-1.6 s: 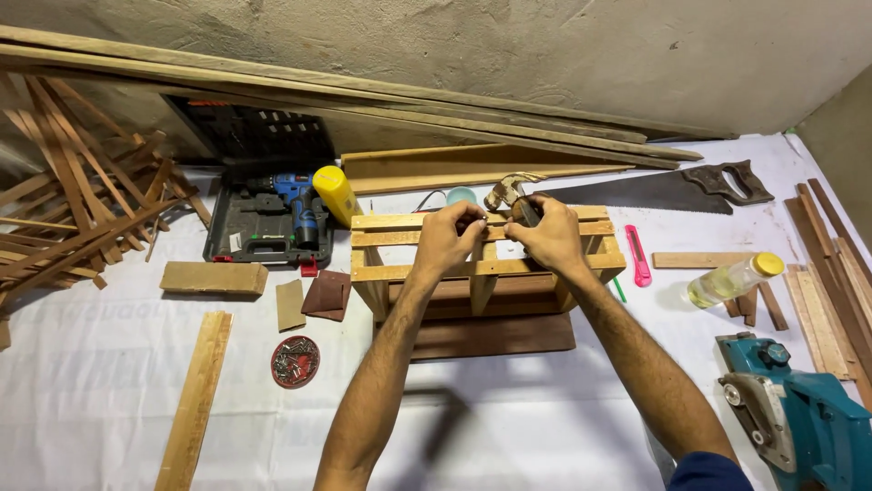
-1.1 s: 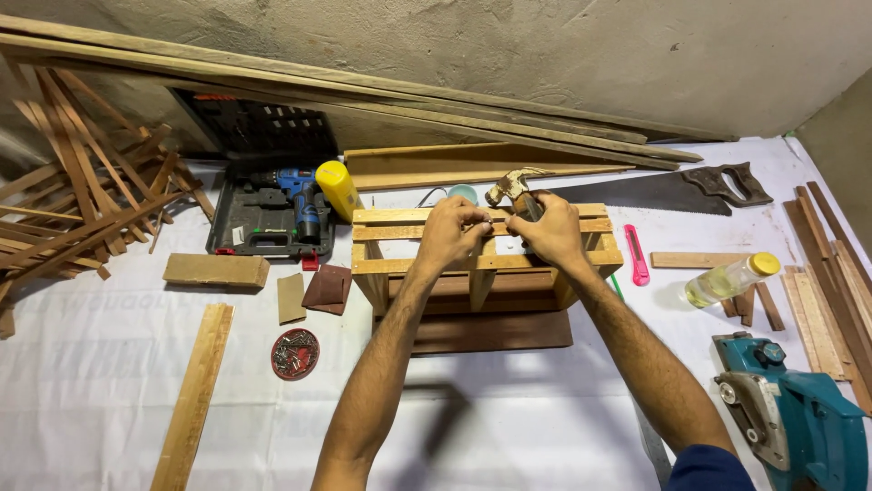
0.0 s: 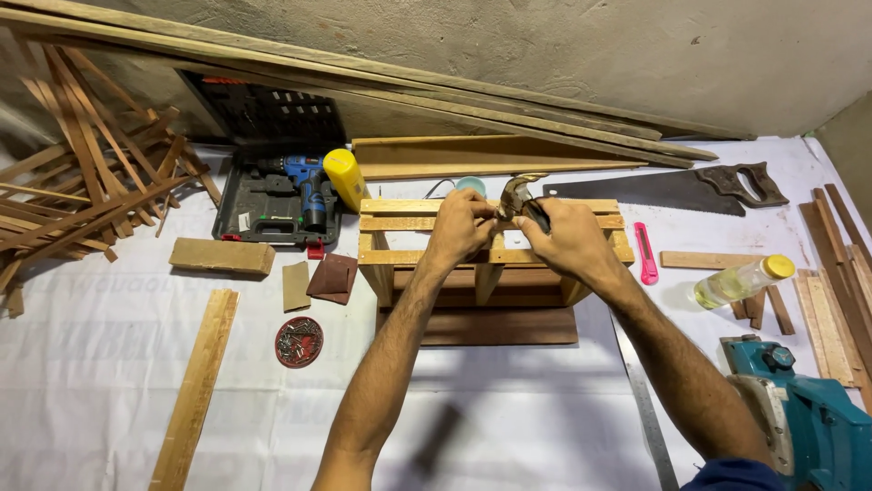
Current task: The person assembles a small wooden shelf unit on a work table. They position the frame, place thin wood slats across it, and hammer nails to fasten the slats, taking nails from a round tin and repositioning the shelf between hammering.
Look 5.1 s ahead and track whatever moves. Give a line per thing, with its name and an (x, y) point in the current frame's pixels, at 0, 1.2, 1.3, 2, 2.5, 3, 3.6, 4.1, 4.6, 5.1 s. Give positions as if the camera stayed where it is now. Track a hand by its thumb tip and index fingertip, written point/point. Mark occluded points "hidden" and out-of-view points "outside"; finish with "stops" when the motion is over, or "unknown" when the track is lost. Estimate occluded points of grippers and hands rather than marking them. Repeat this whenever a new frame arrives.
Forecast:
claw hammer with black handle: (527, 207) (534, 203) (536, 203) (525, 214) (532, 206) (529, 206) (524, 203) (524, 208) (533, 211) (493, 262)
left hand: (504, 226)/(497, 216) (498, 225)/(494, 218) (489, 222)/(491, 219) (485, 220)/(479, 211) (481, 219)/(478, 212) (480, 220)/(477, 216) (490, 219)/(477, 217) (487, 215)/(477, 216) (488, 215)/(485, 206) (441, 262)/(442, 252)
right hand: (519, 222)/(532, 221) (525, 217)/(533, 216) (529, 211)/(535, 215) (518, 228)/(528, 222) (523, 214)/(531, 202) (516, 220)/(523, 219) (518, 219)/(521, 213) (515, 224)/(525, 228) (527, 220)/(536, 223) (482, 281)/(491, 270)

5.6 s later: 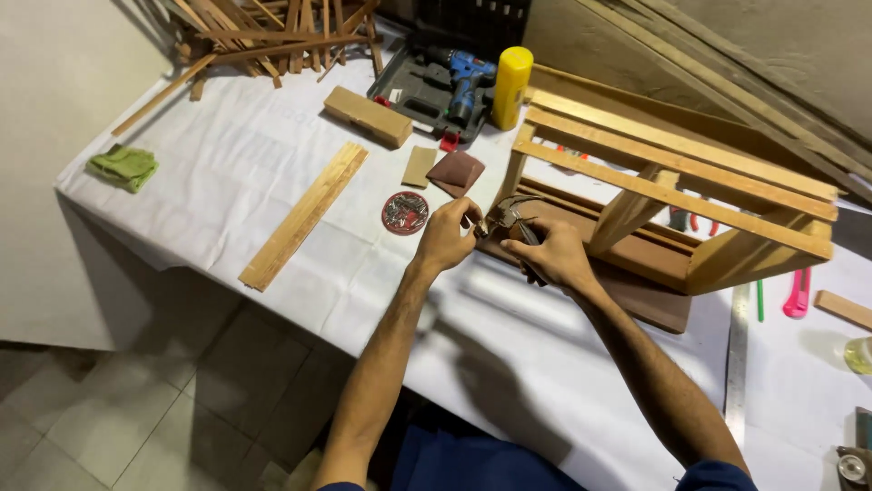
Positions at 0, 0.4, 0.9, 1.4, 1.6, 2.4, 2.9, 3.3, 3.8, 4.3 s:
claw hammer with black handle: (522, 229) (466, 232) (445, 208) (438, 202) (440, 202) (469, 147) (585, 86) (591, 103) (587, 92) (569, 99)
small metal nail: hidden hidden hidden hidden hidden (446, 139) (546, 88) (549, 101) (548, 102) (542, 101)
left hand: (475, 224)/(477, 216) (415, 238)/(413, 234) (411, 212)/(412, 206) (422, 209)/(422, 207) (423, 214)/(422, 209) (442, 141)/(444, 137) (542, 93)/(543, 88) (546, 98)/(547, 97) (543, 105)/(544, 97) (539, 105)/(542, 97)
right hand: (504, 244)/(516, 243) (452, 248)/(465, 242) (435, 221)/(448, 212) (433, 212)/(443, 203) (435, 214)/(445, 205) (456, 162)/(474, 147) (564, 104)/(580, 101) (575, 112)/(588, 109) (575, 107)/(583, 102) (568, 105)/(574, 106)

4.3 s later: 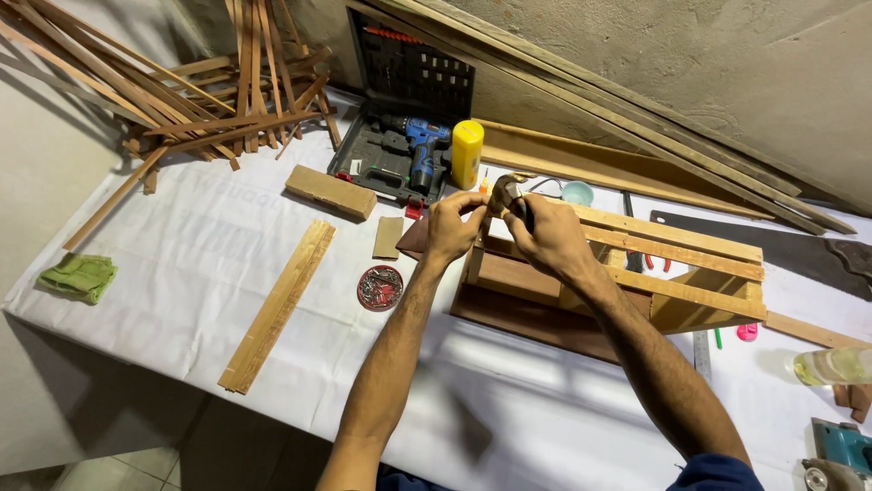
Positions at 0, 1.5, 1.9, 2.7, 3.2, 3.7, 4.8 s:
claw hammer with black handle: (515, 205) (514, 204) (512, 203) (433, 275) (405, 310) stops
left hand: (487, 206)/(488, 198) (472, 207)/(467, 197) (473, 207)/(469, 197) (400, 268)/(402, 262) (377, 327)/(376, 321) (366, 325)/(367, 318) (281, 291)/(277, 274)
right hand: (515, 212)/(521, 209) (516, 219)/(517, 218) (515, 220)/(517, 218) (426, 284)/(438, 276) (407, 323)/(416, 309) (407, 330)/(419, 312) (305, 278)/(298, 269)

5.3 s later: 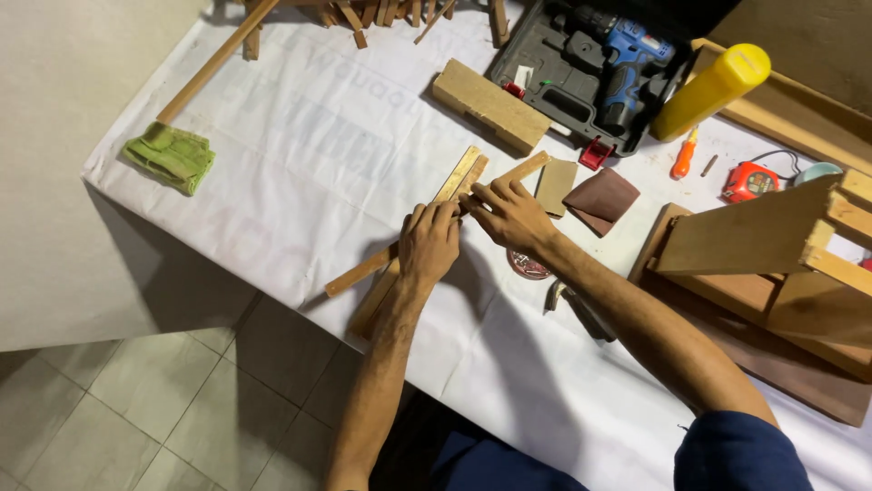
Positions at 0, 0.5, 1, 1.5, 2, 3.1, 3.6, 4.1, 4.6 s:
thin wooden slat: (439, 225) (528, 223) (747, 242) outside (866, 289) (837, 276) (830, 272) (829, 266) (818, 262)
left hand: (456, 219)/(454, 211) (562, 238)/(563, 229) (815, 290)/(834, 257) outside outside outside outside outside outside
right hand: (481, 213)/(466, 195) (590, 241)/(582, 209) (836, 299)/(863, 273) outside outside outside outside outside outside

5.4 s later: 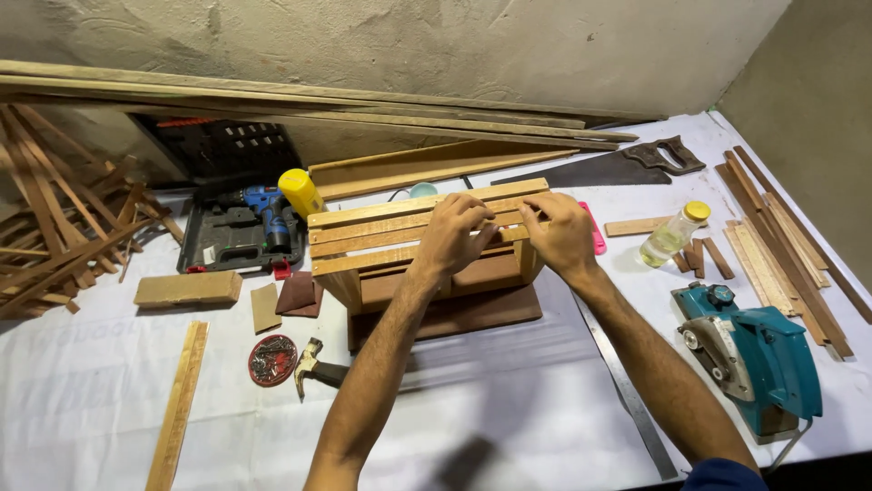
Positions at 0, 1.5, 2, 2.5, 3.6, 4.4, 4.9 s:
thin wooden slat: (431, 232) (495, 207) stops
small metal nail: hidden hidden hidden hidden (269, 353) (290, 362) (300, 354)
left hand: (496, 228)/(490, 218) (258, 375)/(259, 371) (260, 372)/(261, 366) (263, 370)/(262, 365) (266, 361)/(261, 354) (289, 365)/(289, 357) (290, 355)/(300, 349)
right hand: (525, 207)/(528, 199) (279, 360)/(277, 354) (282, 356)/(275, 354) (279, 357)/(275, 349) (272, 350)/(274, 345) (327, 384)/(337, 363) (332, 367)/(341, 376)

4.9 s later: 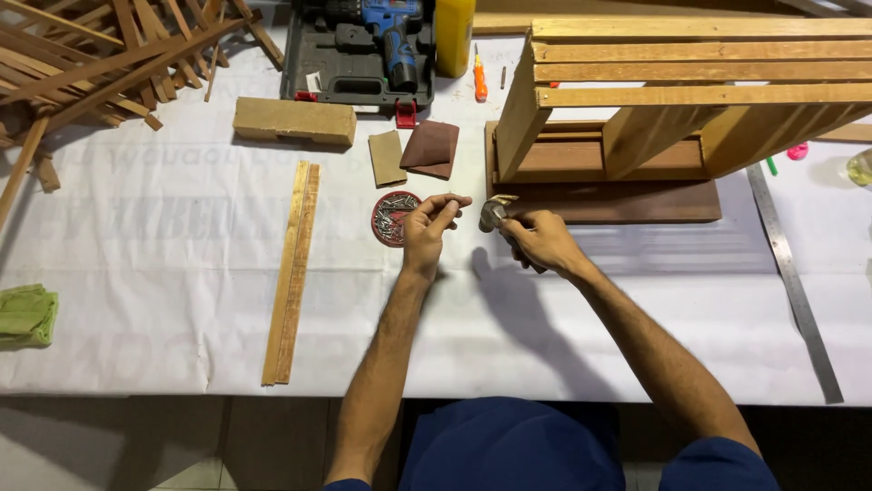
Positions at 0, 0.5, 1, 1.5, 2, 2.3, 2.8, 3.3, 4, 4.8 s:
claw hammer with black handle: (505, 225) (603, 241) (463, 214) (442, 205) (445, 203) (442, 204) (441, 201) (449, 201) (531, 219) outside
small metal nail: (462, 203) (545, 211) (409, 226) hidden hidden hidden hidden hidden hidden hidden
small metal nail: hidden hidden hidden hidden hidden hidden hidden (401, 211) (506, 235) (799, 139)
left hand: (453, 202)/(461, 199) (541, 211)/(544, 207) (411, 227)/(404, 229) (405, 216)/(413, 210) (412, 224)/(410, 220) (407, 223)/(401, 219) (403, 220)/(395, 214) (401, 212)/(401, 208) (500, 234)/(503, 229) (794, 141)/(793, 134)
right hand: (502, 222)/(501, 235) (585, 238)/(592, 255) (450, 227)/(458, 230) (433, 214)/(440, 218) (434, 212)/(441, 216) (433, 213)/(440, 215) (432, 212)/(439, 213) (439, 214)/(447, 214) (509, 235)/(513, 225) (822, 161)/(833, 161)

